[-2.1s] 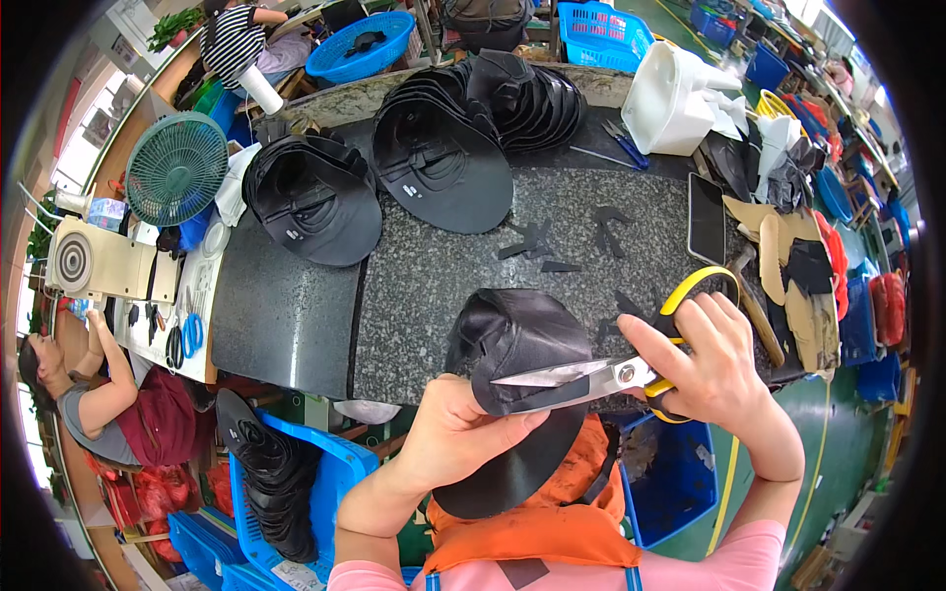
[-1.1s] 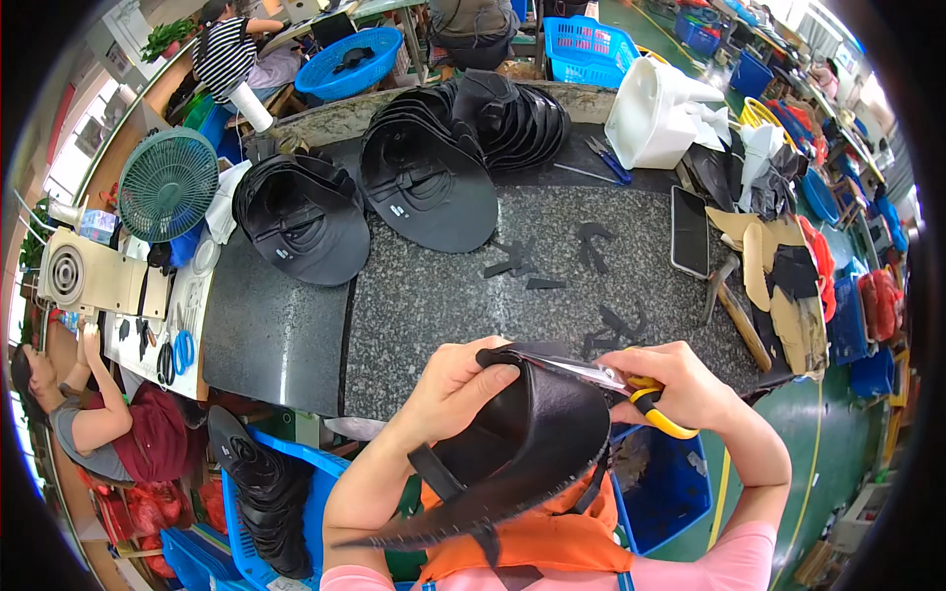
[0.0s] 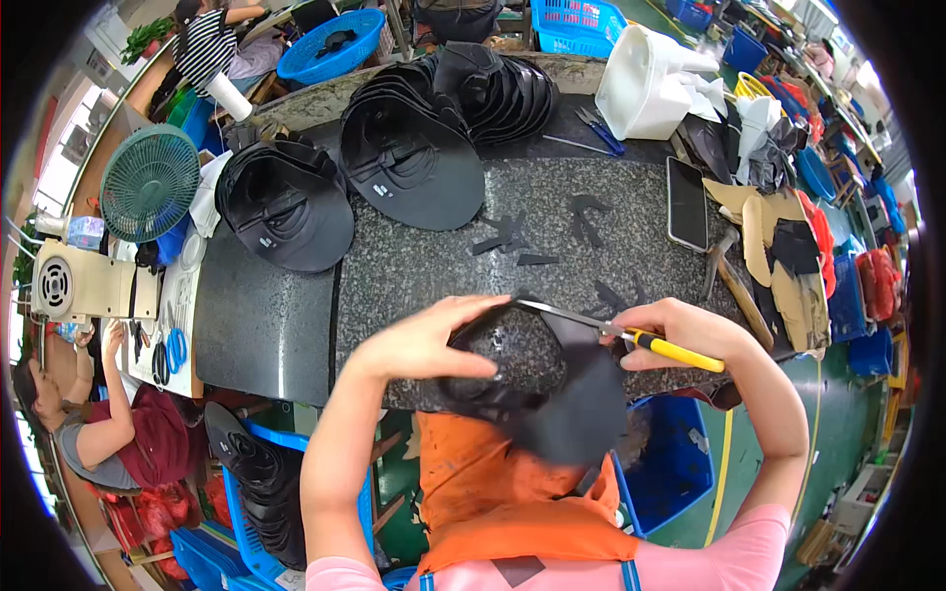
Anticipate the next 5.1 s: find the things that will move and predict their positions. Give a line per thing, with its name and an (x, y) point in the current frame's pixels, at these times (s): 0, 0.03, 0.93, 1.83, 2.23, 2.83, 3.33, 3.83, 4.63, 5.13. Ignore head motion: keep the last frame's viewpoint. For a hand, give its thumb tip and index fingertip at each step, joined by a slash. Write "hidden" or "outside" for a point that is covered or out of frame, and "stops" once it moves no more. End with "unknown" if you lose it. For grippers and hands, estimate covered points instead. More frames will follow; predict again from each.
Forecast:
yellow-handled scissors: (618, 331) (618, 330) (645, 361) (634, 376) (640, 383) (640, 390) (633, 398) (581, 284) (555, 279) (601, 305)
black leather shoe upper: (547, 384) (539, 374) (529, 412) (526, 419) (523, 426) (536, 415) (554, 406) (548, 388) (526, 386) (486, 452)
left hand: (493, 364)/(507, 311) (491, 366)/(504, 304) (514, 364)/(494, 349) (505, 377)/(484, 353) (497, 385)/(481, 359) (498, 390)/(481, 376) (512, 387)/(491, 374) (523, 328)/(531, 309) (493, 367)/(490, 286) (482, 362)/(493, 351)
right hand: (626, 380)/(615, 345) (623, 374)/(612, 341) (655, 406)/(632, 361) (666, 412)/(615, 393) (658, 434)/(633, 391) (663, 444)/(644, 384) (645, 455)/(631, 389) (560, 347)/(584, 280) (565, 317)/(562, 273) (603, 347)/(609, 290)

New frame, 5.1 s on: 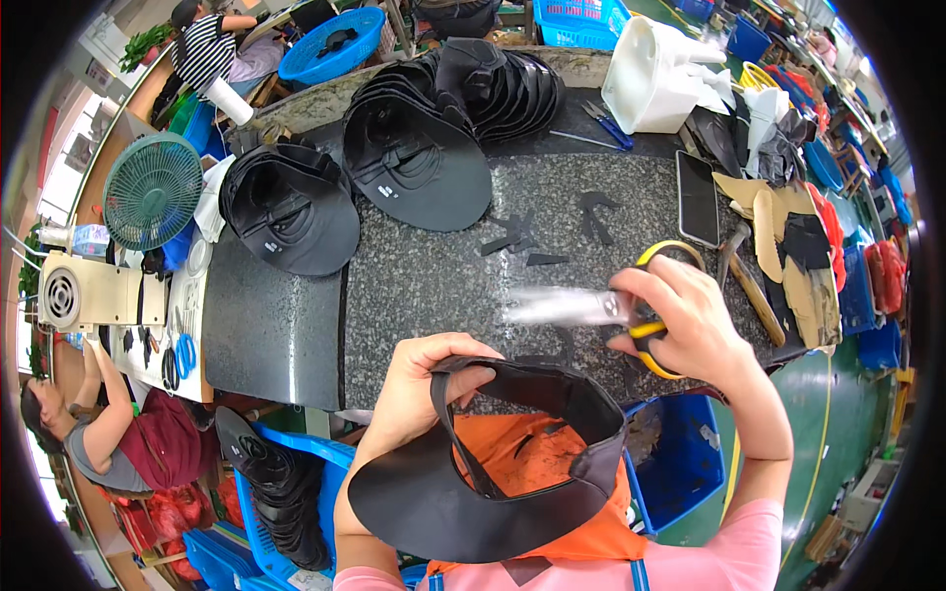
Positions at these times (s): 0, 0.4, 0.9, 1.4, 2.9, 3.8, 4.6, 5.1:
yellow-handled scissors: (610, 307) (640, 349) (634, 376) (646, 378) (632, 396) (643, 365) (663, 363) (658, 342)
black leather shoe upper: (495, 458) (501, 474) (511, 480) (522, 482) (545, 495) (509, 415) (486, 420) (500, 392)
left hand: (490, 368)/(501, 356) (500, 376)/(517, 367) (502, 391)/(515, 376) (506, 397)/(520, 379) (530, 415)/(538, 403) (534, 397)/(524, 330) (492, 381)/(518, 346) (481, 381)/(488, 310)
right hand: (613, 349)/(619, 292) (656, 378)/(648, 320) (657, 414)/(645, 356) (666, 423)/(649, 361) (646, 431)/(624, 382) (675, 382)/(642, 346) (693, 350)/(661, 321) (678, 369)/(665, 315)

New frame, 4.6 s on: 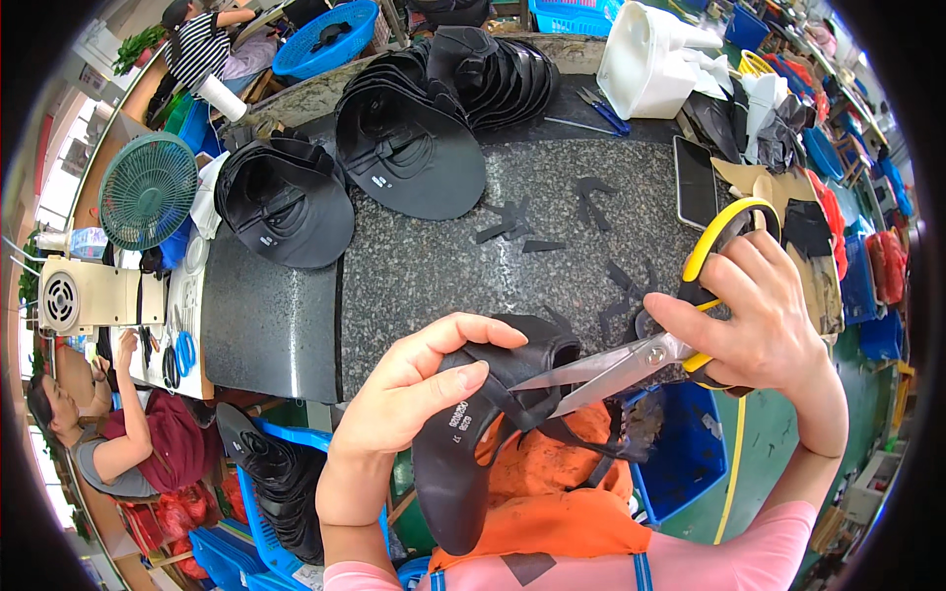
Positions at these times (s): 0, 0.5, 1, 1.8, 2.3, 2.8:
yellow-handled scissors: (662, 350) (658, 328) (636, 347) (635, 350) (626, 357) (607, 230)
black leather shoe upper: (480, 411) (495, 381) (515, 370) (523, 365) (532, 349) (538, 389)
left hand: (485, 370)/(513, 334) (475, 370)/(482, 297) (468, 349)/(470, 296) (505, 384)/(450, 288) (523, 385)/(422, 291) (501, 408)/(471, 278)
right hand: (693, 336)/(659, 307) (678, 357)/(664, 301) (648, 367)/(654, 311) (667, 358)/(648, 304) (667, 349)/(643, 306) (604, 283)/(581, 243)

